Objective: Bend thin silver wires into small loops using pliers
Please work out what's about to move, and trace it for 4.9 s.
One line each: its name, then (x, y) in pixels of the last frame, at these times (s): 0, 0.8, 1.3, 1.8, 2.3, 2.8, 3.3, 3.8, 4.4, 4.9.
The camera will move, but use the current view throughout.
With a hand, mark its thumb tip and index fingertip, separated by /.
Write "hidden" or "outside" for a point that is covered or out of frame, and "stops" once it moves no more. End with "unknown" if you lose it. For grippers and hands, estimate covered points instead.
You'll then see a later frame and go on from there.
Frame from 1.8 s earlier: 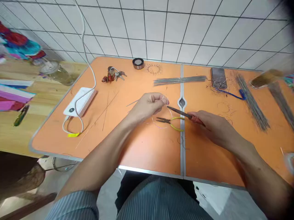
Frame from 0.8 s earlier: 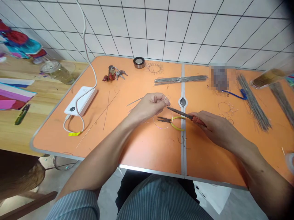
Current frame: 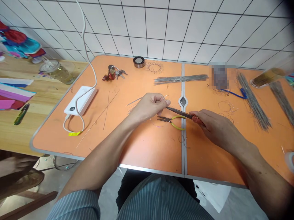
red-handled long-nose pliers: (190, 117) (191, 113) (191, 111) (189, 120) (186, 125) (187, 126) (187, 126) (187, 127) (187, 125) (186, 124)
thin silver wire loop: (165, 109) (164, 109) (164, 102) (166, 102) (167, 103) (167, 102) (168, 102) (168, 103) (168, 105) (168, 106)
left hand: (171, 102)/(161, 111) (172, 103)/(161, 111) (173, 99)/(164, 103) (171, 96)/(164, 100) (174, 98)/(166, 102) (175, 99)/(166, 102) (174, 100)/(165, 103) (175, 101)/(167, 103) (175, 102)/(165, 107) (177, 103)/(165, 108)
right hand: (196, 119)/(191, 119) (203, 115)/(195, 106) (201, 113)/(194, 104) (190, 127)/(188, 134) (186, 133)/(186, 139) (187, 134)/(189, 141) (187, 134)/(189, 143) (186, 135)/(187, 142) (187, 135)/(190, 138) (188, 127)/(188, 134)

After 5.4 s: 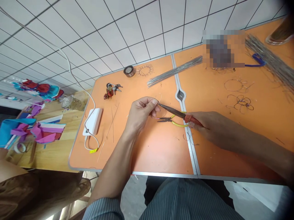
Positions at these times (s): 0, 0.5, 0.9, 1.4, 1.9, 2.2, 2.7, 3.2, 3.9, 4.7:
red-handled long-nose pliers: (185, 117) (198, 96) (192, 94) (193, 93) (194, 93) (193, 93) (194, 95) (190, 102) (187, 105) (187, 105)
thin silver wire loop: (159, 107) (161, 110) (178, 119) (178, 122) (180, 122) (179, 121) (169, 109) (160, 103) (159, 99) (159, 99)
left hand: (161, 98)/(158, 107) (164, 101)/(160, 107) (182, 113)/(177, 119) (185, 116)/(179, 122) (186, 118)/(178, 124) (186, 118)/(178, 123) (173, 107)/(170, 111) (162, 98)/(162, 102) (158, 97)/(158, 102) (160, 99)/(159, 105)
right hand: (186, 122)/(193, 129) (191, 108)/(193, 106) (181, 111)/(185, 102) (183, 110)/(185, 102) (184, 110)/(189, 102) (183, 109)/(188, 102) (191, 103)/(188, 107) (194, 107)/(192, 111) (196, 108)/(187, 103) (194, 107)/(188, 103)

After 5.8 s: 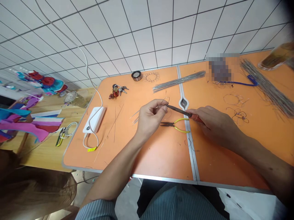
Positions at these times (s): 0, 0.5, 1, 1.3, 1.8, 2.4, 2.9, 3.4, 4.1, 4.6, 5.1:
red-handled long-nose pliers: (190, 115) (190, 114) (189, 115) (189, 115) (190, 117) (190, 118) (190, 119) (190, 120) stops
left hand: (170, 107)/(168, 105) (165, 102)/(164, 101) (166, 103)/(167, 102) (166, 103)/(167, 102) (166, 103)/(167, 103) (165, 104)/(167, 103) (167, 105)/(167, 103) (171, 107)/(167, 104) (170, 106)/(166, 103) stops
right hand: (194, 117)/(188, 114) (197, 115)/(189, 112) (196, 116)/(188, 114) (194, 116)/(188, 114) (192, 118)/(191, 124) (191, 121)/(196, 127) (191, 121)/(197, 127) (191, 123)/(198, 128) (189, 124)/(198, 129) (186, 128)/(199, 132) (185, 130)/(192, 133)

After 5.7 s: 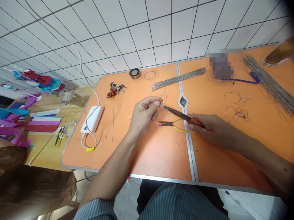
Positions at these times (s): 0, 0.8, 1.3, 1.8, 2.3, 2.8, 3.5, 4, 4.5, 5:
red-handled long-nose pliers: (190, 119) (199, 106) (199, 105) (200, 105) (195, 108) (201, 103) (198, 111) (196, 110) stops
thin silver wire loop: (163, 109) (185, 127) (185, 126) (184, 125) (183, 124) (177, 122) (169, 113) (167, 109) stops
left hand: (163, 100)/(162, 101) (192, 127)/(189, 130) (185, 117)/(185, 122) (185, 122)/(183, 123) (183, 121)/(182, 122) (181, 116)/(177, 119) (166, 109)/(166, 110) (167, 107)/(164, 110) stops
right hand: (187, 124)/(201, 130) (184, 121)/(186, 112) (189, 115)/(188, 110) (191, 115)/(190, 110) (188, 118)/(187, 114) (192, 110)/(190, 107) (204, 112)/(193, 107) (206, 112)/(192, 100) (205, 112)/(193, 101) (201, 112)/(192, 105)

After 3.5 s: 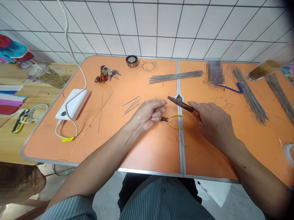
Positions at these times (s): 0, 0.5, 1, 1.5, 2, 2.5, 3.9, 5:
red-handled long-nose pliers: (193, 110) (192, 109) (191, 109) (190, 110) (190, 111) (190, 115) (190, 112) (201, 106)
thin silver wire loop: (167, 108) (165, 104) (165, 104) (166, 105) (167, 103) (168, 104) (166, 106) (180, 120)
left hand: (165, 103)/(165, 104) (166, 101)/(164, 104) (165, 102)/(163, 104) (167, 100)/(164, 105) (171, 104)/(169, 99) (170, 103)/(169, 102) (171, 102)/(165, 103) (181, 119)/(180, 116)
right hand: (199, 111)/(189, 105) (200, 111)/(190, 99) (199, 112)/(190, 100) (196, 111)/(188, 103) (195, 114)/(186, 105) (192, 117)/(183, 112) (193, 113)/(185, 103) (189, 111)/(188, 108)

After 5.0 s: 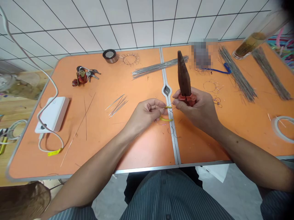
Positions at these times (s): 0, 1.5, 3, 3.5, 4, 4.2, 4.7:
red-handled long-nose pliers: (186, 94) (179, 96) (179, 96) (179, 98) (180, 97) (181, 98) (177, 100)
left hand: (168, 111)/(167, 108) (167, 111)/(168, 114) (165, 106)/(160, 112) (166, 107)/(160, 113) (168, 108)/(162, 114) (167, 108)/(162, 115) (165, 108)/(160, 113)
right hand: (175, 101)/(174, 98) (170, 107)/(169, 102) (166, 107)/(170, 103) (166, 108)/(171, 108) (167, 107)/(172, 107) (169, 109)/(174, 108) (167, 108)/(172, 111)

